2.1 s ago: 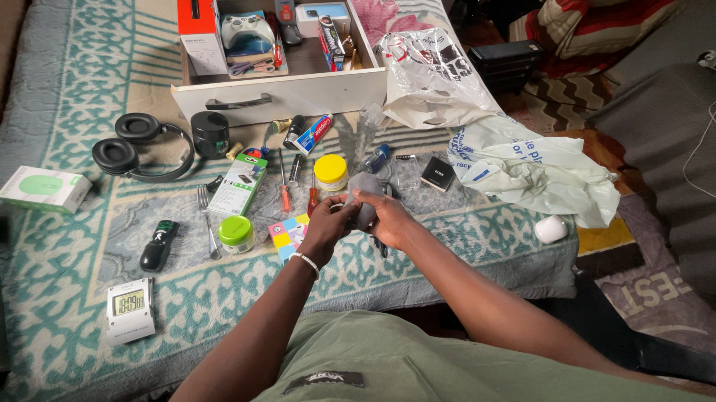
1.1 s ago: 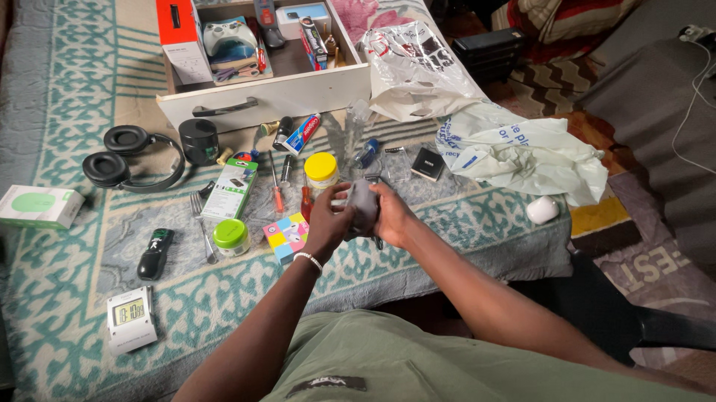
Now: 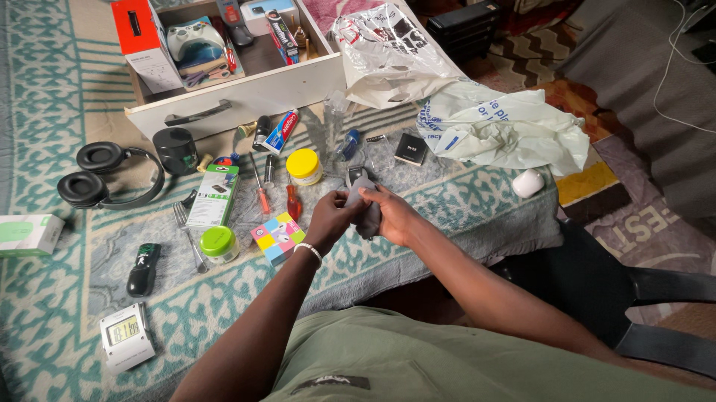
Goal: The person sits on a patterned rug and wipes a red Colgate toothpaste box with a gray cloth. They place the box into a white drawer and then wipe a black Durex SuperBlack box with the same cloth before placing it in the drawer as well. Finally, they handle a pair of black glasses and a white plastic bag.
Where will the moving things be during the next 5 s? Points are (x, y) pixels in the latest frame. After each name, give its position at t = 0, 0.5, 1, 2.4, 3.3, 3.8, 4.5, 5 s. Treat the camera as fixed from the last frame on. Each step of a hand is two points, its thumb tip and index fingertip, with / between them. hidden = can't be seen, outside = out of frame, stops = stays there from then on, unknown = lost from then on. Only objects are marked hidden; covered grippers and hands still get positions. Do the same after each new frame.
gray cloth: (364, 205) (366, 208) (358, 211) (361, 199) (428, 138) (426, 84) (421, 8) outside
white plastic bag with red and black print: (392, 54) (392, 54) (392, 54) (392, 54) (392, 54) (389, 46) (388, 27) (379, 38)
left hand: (364, 199)/(354, 198) (353, 205)/(351, 209) (346, 210)/(344, 211) (343, 196)/(343, 206) (340, 137)/(342, 143) (364, 106)/(352, 85) (367, 25)/(336, 5) (385, 38)/(384, 41)
right hand: (364, 189)/(359, 188) (365, 197)/(361, 190) (350, 204)/(354, 198) (354, 191)/(359, 187) (423, 132)/(431, 127) (440, 110)/(428, 93) (426, 16)/outside (415, 4)/(420, 3)

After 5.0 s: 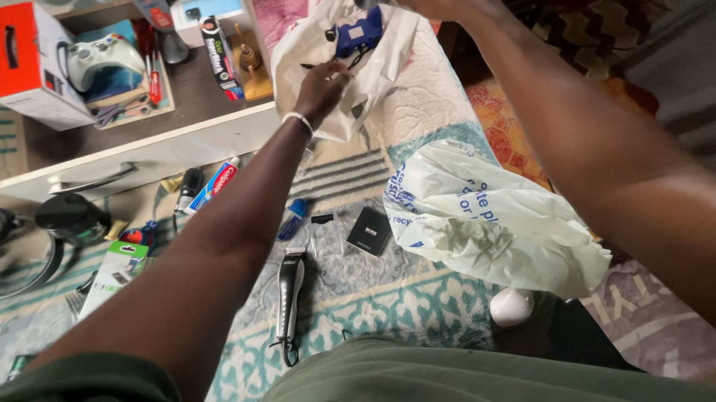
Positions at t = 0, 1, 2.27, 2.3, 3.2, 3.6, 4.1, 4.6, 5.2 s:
gray cloth: (367, 3) (374, 36) (400, 111) (400, 111) (384, 133) (384, 134) (399, 116) (363, 170) (430, 163)
white plastic bag with red and black print: (341, 65) (340, 79) (335, 108) (335, 108) (332, 117) (332, 123) (336, 136) (299, 170) (296, 169)
blue wired game controller: (357, 36) hidden hidden hidden hidden hidden (326, 173) (314, 223) (326, 196)
left hand: (344, 73)/(347, 72) (369, 88)/(375, 94) (171, 343)/(180, 326) (168, 349)/(175, 332) (287, 192)/(265, 178) (297, 182)/(259, 176) (290, 189)/(267, 202) (275, 221)/(270, 234) (269, 231)/(255, 236)
right hand: (389, 20)/(400, 14) (389, 41)/outside (413, 121)/(414, 95) (414, 121)/(416, 95) (399, 143)/(394, 106) (396, 141)/(394, 111) (407, 130)/(414, 108) (378, 183)/(369, 165) (413, 141)/(424, 145)

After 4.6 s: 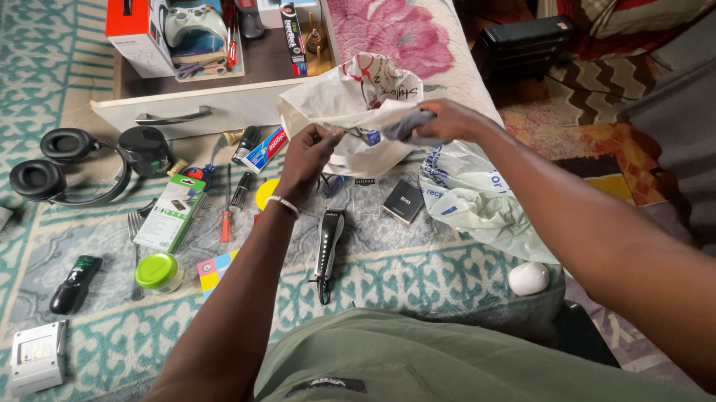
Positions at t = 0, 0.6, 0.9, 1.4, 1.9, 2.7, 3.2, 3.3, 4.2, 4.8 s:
gray cloth: (407, 125) (462, 136) (430, 147) (409, 144) hidden hidden (454, 150) (451, 138) hidden hidden
white plastic bag with red and black print: (356, 115) (348, 123) (351, 128) (345, 124) (360, 117) (401, 135) (379, 166) (377, 168) (374, 179) (369, 191)
blue wired game controller: (369, 137) (371, 145) (371, 154) (364, 149) (364, 130) (359, 198) (349, 215) (350, 210) (329, 231) (312, 240)
left hand: (338, 133)/(330, 146) (318, 166)/(304, 170) (331, 162)/(320, 157) (330, 147)/(334, 148) (323, 123)/(329, 129) (262, 224)/(276, 229) (278, 248)/(280, 248) (292, 243)/(284, 245) (305, 223)/(309, 223) (288, 234)/(293, 230)
right hand: (418, 136)/(413, 123) (452, 111)/(459, 123) (420, 123)/(417, 133) (392, 121)/(389, 134) (397, 105)/(388, 110) (431, 80)/(427, 79) (453, 141)/(459, 133) (454, 128)/(461, 116) (329, 172)/(309, 169) (322, 169)/(318, 170)

